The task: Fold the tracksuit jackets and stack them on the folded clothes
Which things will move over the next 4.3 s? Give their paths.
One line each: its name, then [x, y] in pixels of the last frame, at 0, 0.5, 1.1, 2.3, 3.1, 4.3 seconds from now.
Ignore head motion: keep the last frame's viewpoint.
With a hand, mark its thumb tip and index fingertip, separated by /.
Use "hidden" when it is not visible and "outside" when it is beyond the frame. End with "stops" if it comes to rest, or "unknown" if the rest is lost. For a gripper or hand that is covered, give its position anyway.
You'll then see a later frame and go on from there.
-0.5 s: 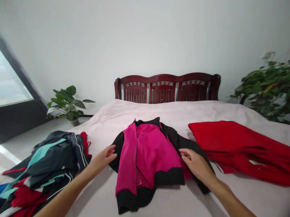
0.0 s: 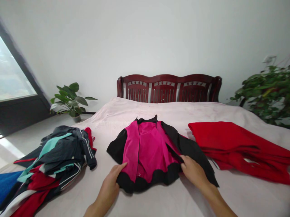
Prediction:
pink and black tracksuit jacket: [152, 153] [150, 158] [149, 159] [148, 155] stops
left hand: [115, 186]/[127, 163] [97, 185]/[111, 165] [113, 173]/[120, 164] [133, 186]/[134, 187] [135, 189]/[136, 195] [138, 175]/[143, 175]
right hand: [185, 163]/[179, 156] [158, 161]/[154, 157] [163, 170]/[162, 173] [163, 190]/[164, 190] [154, 171]/[153, 176] [153, 177]/[150, 179]

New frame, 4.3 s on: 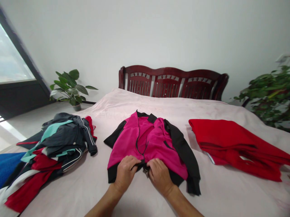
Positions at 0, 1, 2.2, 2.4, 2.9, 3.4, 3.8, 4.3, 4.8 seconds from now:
left hand: [137, 164]/[141, 164] [140, 171]/[143, 172] [144, 174]/[144, 180] [145, 180]/[148, 182] [146, 180]/[147, 182] [147, 184]/[150, 188] [140, 172]/[142, 172] [140, 172]/[141, 173] [143, 178]/[145, 179]
right hand: [151, 166]/[148, 168] [152, 178]/[150, 178] [150, 173]/[150, 178] [151, 173]/[151, 178] [150, 176]/[147, 171] [151, 180]/[148, 177] [151, 176]/[148, 171] [151, 177]/[148, 173] [149, 178]/[147, 177]

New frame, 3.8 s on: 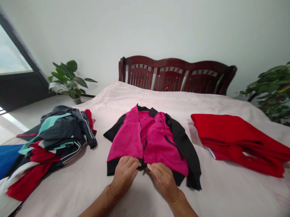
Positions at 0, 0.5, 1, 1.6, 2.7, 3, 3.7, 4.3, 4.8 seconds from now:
left hand: [139, 166]/[141, 166] [139, 166]/[140, 167] [142, 171]/[144, 173] [143, 177]/[146, 179] [138, 169]/[140, 171] [136, 169]/[139, 170] [137, 170]/[140, 170] [138, 170]/[140, 172] [146, 175]/[145, 177]
right hand: [151, 170]/[147, 165] [151, 171]/[147, 167] [148, 172]/[146, 171] [149, 174]/[146, 171] [149, 173]/[149, 178] [148, 174]/[146, 173] [147, 176]/[146, 173] [148, 173]/[146, 172] [149, 178]/[147, 179]

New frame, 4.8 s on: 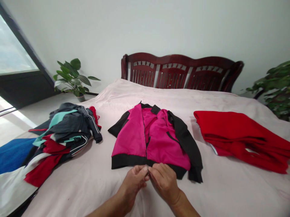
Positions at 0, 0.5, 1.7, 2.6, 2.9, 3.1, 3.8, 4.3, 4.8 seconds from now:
left hand: [149, 167]/[148, 169] [152, 174]/[150, 175] [149, 157]/[147, 161] [151, 158]/[150, 162] [151, 159]/[149, 165] [153, 160]/[150, 168] [151, 163]/[149, 175] [150, 166]/[150, 178] [149, 162]/[148, 174]
right hand: [152, 170]/[150, 171] [158, 176]/[152, 181] [154, 164]/[156, 169] [155, 162]/[152, 168] [155, 161]/[151, 168] [155, 161]/[150, 167] [148, 169]/[149, 178] [152, 162]/[153, 167] [150, 151]/[149, 159]

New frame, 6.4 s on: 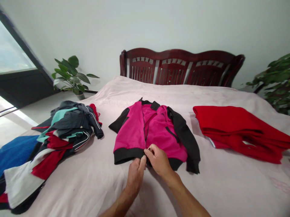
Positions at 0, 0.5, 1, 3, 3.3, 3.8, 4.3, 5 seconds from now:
pink and black tracksuit jacket: [150, 131] [149, 133] [150, 135] [155, 138] [155, 137] [147, 130] [146, 139] [147, 143]
right hand: [146, 149]/[149, 155] [148, 142]/[150, 148] [147, 140]/[150, 146] [172, 108]/[175, 109] [173, 113]/[174, 114] [194, 95]/[193, 96] [179, 138]/[179, 135] [186, 152]/[182, 145]

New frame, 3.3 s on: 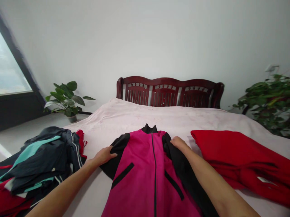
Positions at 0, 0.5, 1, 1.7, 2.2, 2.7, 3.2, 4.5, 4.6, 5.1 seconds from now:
pink and black tracksuit jacket: [153, 173] [142, 165] [142, 178] [143, 188] [143, 177] [143, 167] [143, 167] [141, 178] stops
left hand: [114, 152]/[114, 149] [99, 118]/[98, 112] [110, 169]/[110, 167] [99, 195]/[101, 184] [114, 145]/[113, 147] [120, 130]/[119, 129] [120, 134]/[119, 133] [122, 181]/[125, 167] [118, 188]/[123, 172] [88, 206]/[88, 186]
right hand: [171, 139]/[172, 140] [190, 119]/[189, 120] [182, 177]/[182, 170] [196, 205]/[189, 190] [180, 147]/[177, 146] [154, 150]/[150, 150] [159, 144]/[160, 140] [153, 185]/[154, 168] [158, 197]/[158, 176] outside/[174, 197]

